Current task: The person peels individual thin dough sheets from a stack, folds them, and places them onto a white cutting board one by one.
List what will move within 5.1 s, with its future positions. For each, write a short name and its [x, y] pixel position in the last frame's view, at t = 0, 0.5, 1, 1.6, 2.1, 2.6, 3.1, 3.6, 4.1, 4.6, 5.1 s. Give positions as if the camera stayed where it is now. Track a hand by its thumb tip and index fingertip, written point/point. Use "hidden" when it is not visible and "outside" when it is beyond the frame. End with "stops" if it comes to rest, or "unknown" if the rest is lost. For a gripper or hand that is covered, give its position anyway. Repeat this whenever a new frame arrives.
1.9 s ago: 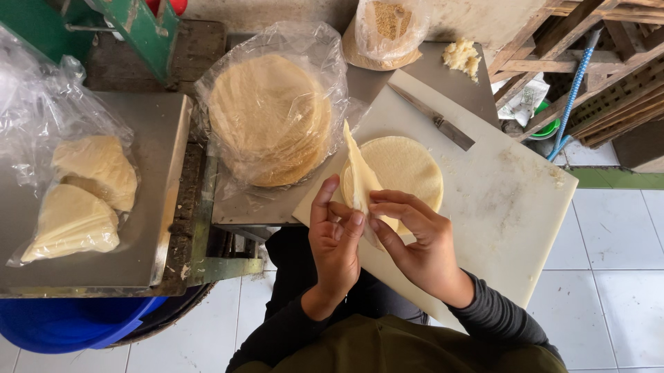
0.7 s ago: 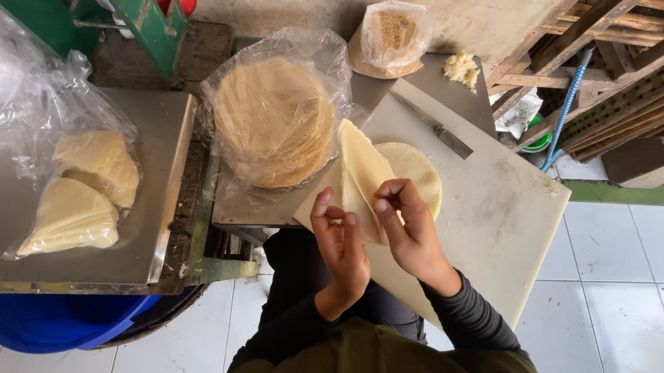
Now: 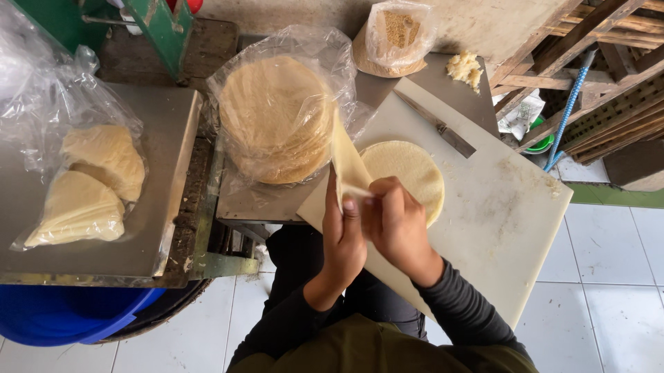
thin bunch of round dough sheets: [350, 166] [376, 186] [304, 186] [292, 97] [303, 103] stops
thin round dough sheet: hidden hidden [518, 134] [522, 174] [405, 184] [383, 174] [393, 178] [396, 179] [394, 186] [391, 193] [366, 203]
left hand: [350, 203]/[339, 168] [325, 190]/[342, 175] [243, 189]/[260, 170] [256, 100]/[241, 91] [387, 192]/[385, 159] [327, 177]/[375, 158] [330, 175]/[377, 150] [399, 202]/[387, 168] [396, 203]/[379, 170] [400, 214]/[382, 185] [386, 218]/[383, 184]
right hand: [365, 196]/[373, 189] [444, 125]/[444, 127] [586, 129]/[579, 127] [610, 168]/[589, 176] [424, 180]/[418, 175] [397, 246]/[401, 217] [416, 237]/[419, 221] [427, 231]/[423, 223] [423, 235]/[417, 230] [404, 219]/[418, 204] [430, 175]/[425, 174]

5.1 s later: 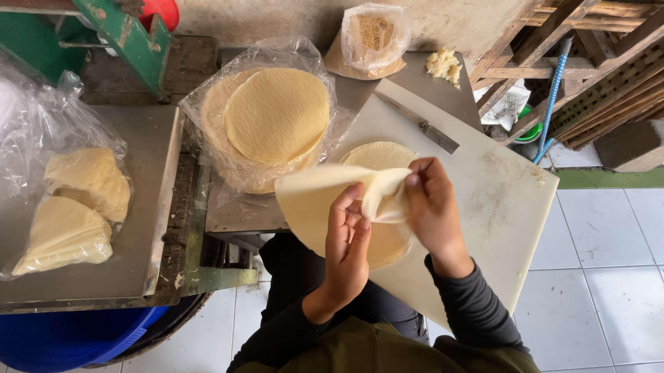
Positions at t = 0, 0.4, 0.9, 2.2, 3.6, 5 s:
thin round dough sheet: [348, 207] [370, 201] [361, 182] [511, 199] [466, 232] [479, 219]
thin round dough sheet: hidden hidden hidden [450, 176] [421, 180] [385, 175]
left hand: [367, 220]/[361, 187] [342, 201]/[348, 177] [358, 192]/[365, 170] [408, 148]/[408, 145] [434, 120]/[440, 113] [377, 174]/[378, 153]
right hand: [409, 174]/[404, 174] [385, 192]/[376, 190] [383, 198]/[379, 193] [557, 199]/[543, 203] [513, 233]/[515, 238] [523, 203]/[517, 206]

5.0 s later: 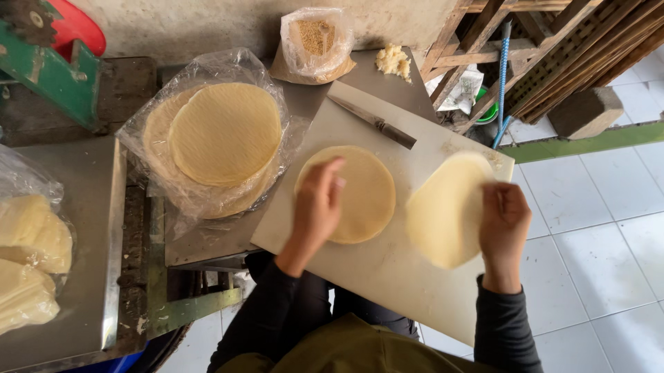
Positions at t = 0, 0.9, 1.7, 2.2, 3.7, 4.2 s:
thin round dough sheet: [448, 210] [360, 192] [354, 206] [359, 219] [342, 199] [345, 205]
left hand: [341, 181]/[339, 160] [361, 224]/[341, 195] [326, 202]/[324, 177] [364, 213]/[341, 185] [309, 196]/[292, 168] [341, 193]/[320, 166]
right hand: [486, 189]/[481, 192] [370, 218]/[365, 212] [380, 209]/[377, 210] [368, 208]/[367, 204] [379, 179]/[380, 164] [364, 182]/[361, 186]

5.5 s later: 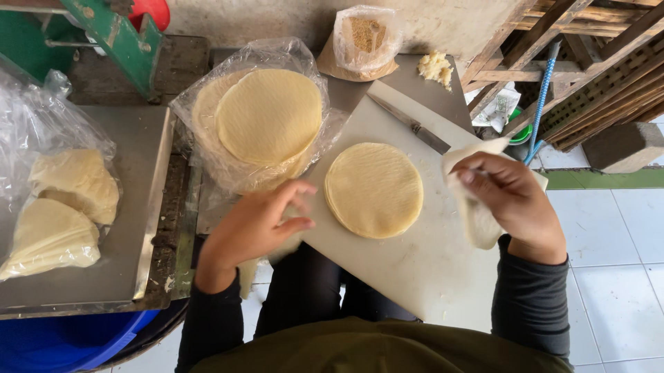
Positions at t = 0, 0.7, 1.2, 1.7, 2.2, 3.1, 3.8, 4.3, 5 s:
thin bunch of round dough sheets: [270, 116] [270, 116] [270, 116] [270, 116] [270, 116] [270, 116] [270, 116] [262, 111] [333, 155]
thin round dough sheet: [475, 197] [422, 135] [377, 181] [375, 186] [372, 183] hidden hidden hidden hidden
thin round dough sheet: [265, 254] [317, 173] [309, 161] [310, 164] [310, 164] [386, 182] [374, 186] stops
clear plastic cover sheet: [256, 123] [256, 123] [256, 123] [256, 123] [256, 123] [256, 123] [256, 123] [256, 123] [304, 232]
left hand: [315, 226]/[311, 189] [364, 120]/[369, 107] [333, 208]/[333, 209] [327, 210]/[330, 211] [348, 209]/[363, 210] [359, 156]/[359, 135] [348, 162]/[345, 146] [288, 143]/[293, 128] [298, 172]/[240, 143]
right hand: [466, 171]/[456, 174] [455, 116]/[448, 113] [413, 218]/[401, 212] [412, 229]/[396, 220] [389, 213]/[392, 171] [420, 152]/[421, 148] [395, 161]/[400, 154] [389, 156]/[396, 143] [387, 141]/[397, 135]

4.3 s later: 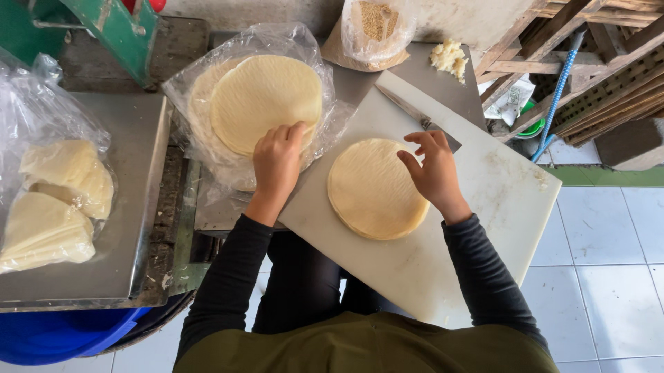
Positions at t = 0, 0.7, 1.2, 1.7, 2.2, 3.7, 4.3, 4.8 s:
thin bunch of round dough sheets: [267, 104] [344, 162] [498, 205] [466, 236] [409, 195] [163, 240] [194, 237] [223, 231]
thin round dough sheet: hidden hidden hidden hidden hidden [484, 170] [385, 183] [383, 185]
clear plastic cover sheet: [254, 112] [310, 234] [300, 173] [261, 133] [255, 126] stops
left hand: [293, 136]/[299, 120] [304, 171]/[242, 141] [270, 154]/[269, 143] [294, 158]/[265, 118] [313, 214]/[383, 195] [128, 250]/[119, 225] [154, 251]/[147, 221] [183, 246]/[186, 222]
right hand: [399, 154]/[407, 139] [400, 142]/[412, 136] [542, 209]/[566, 205] [485, 241]/[495, 232] [392, 262]/[401, 224] [505, 149]/[498, 145] [372, 217]/[359, 203] [365, 225]/[355, 208]

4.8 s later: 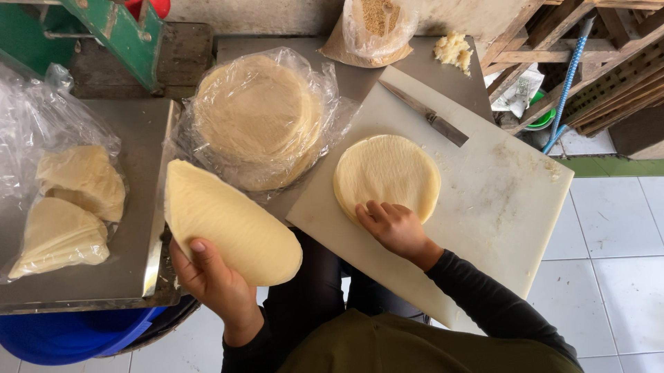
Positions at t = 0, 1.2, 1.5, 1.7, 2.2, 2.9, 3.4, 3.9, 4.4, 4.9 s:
thin bunch of round dough sheets: [230, 226] [321, 214] [317, 199] [314, 220] [334, 223] [342, 212] [341, 219] [341, 217] [349, 233] [342, 209]
left hand: [194, 243]/[196, 220] [324, 233]/[303, 199] [322, 240]/[299, 206] [331, 244]/[305, 211] [349, 246]/[319, 207] [319, 228]/[305, 196] [352, 248]/[332, 216] [351, 250]/[333, 220] [350, 243]/[317, 197] [352, 240]/[319, 213]
right hand: [372, 221]/[361, 205] [357, 250]/[334, 240] [342, 271]/[335, 253] [343, 256]/[354, 238] [367, 235]/[360, 235] [365, 259]/[349, 242] [352, 262]/[367, 239] [372, 237]/[367, 236] [368, 250]/[366, 249] [365, 246]/[364, 233]

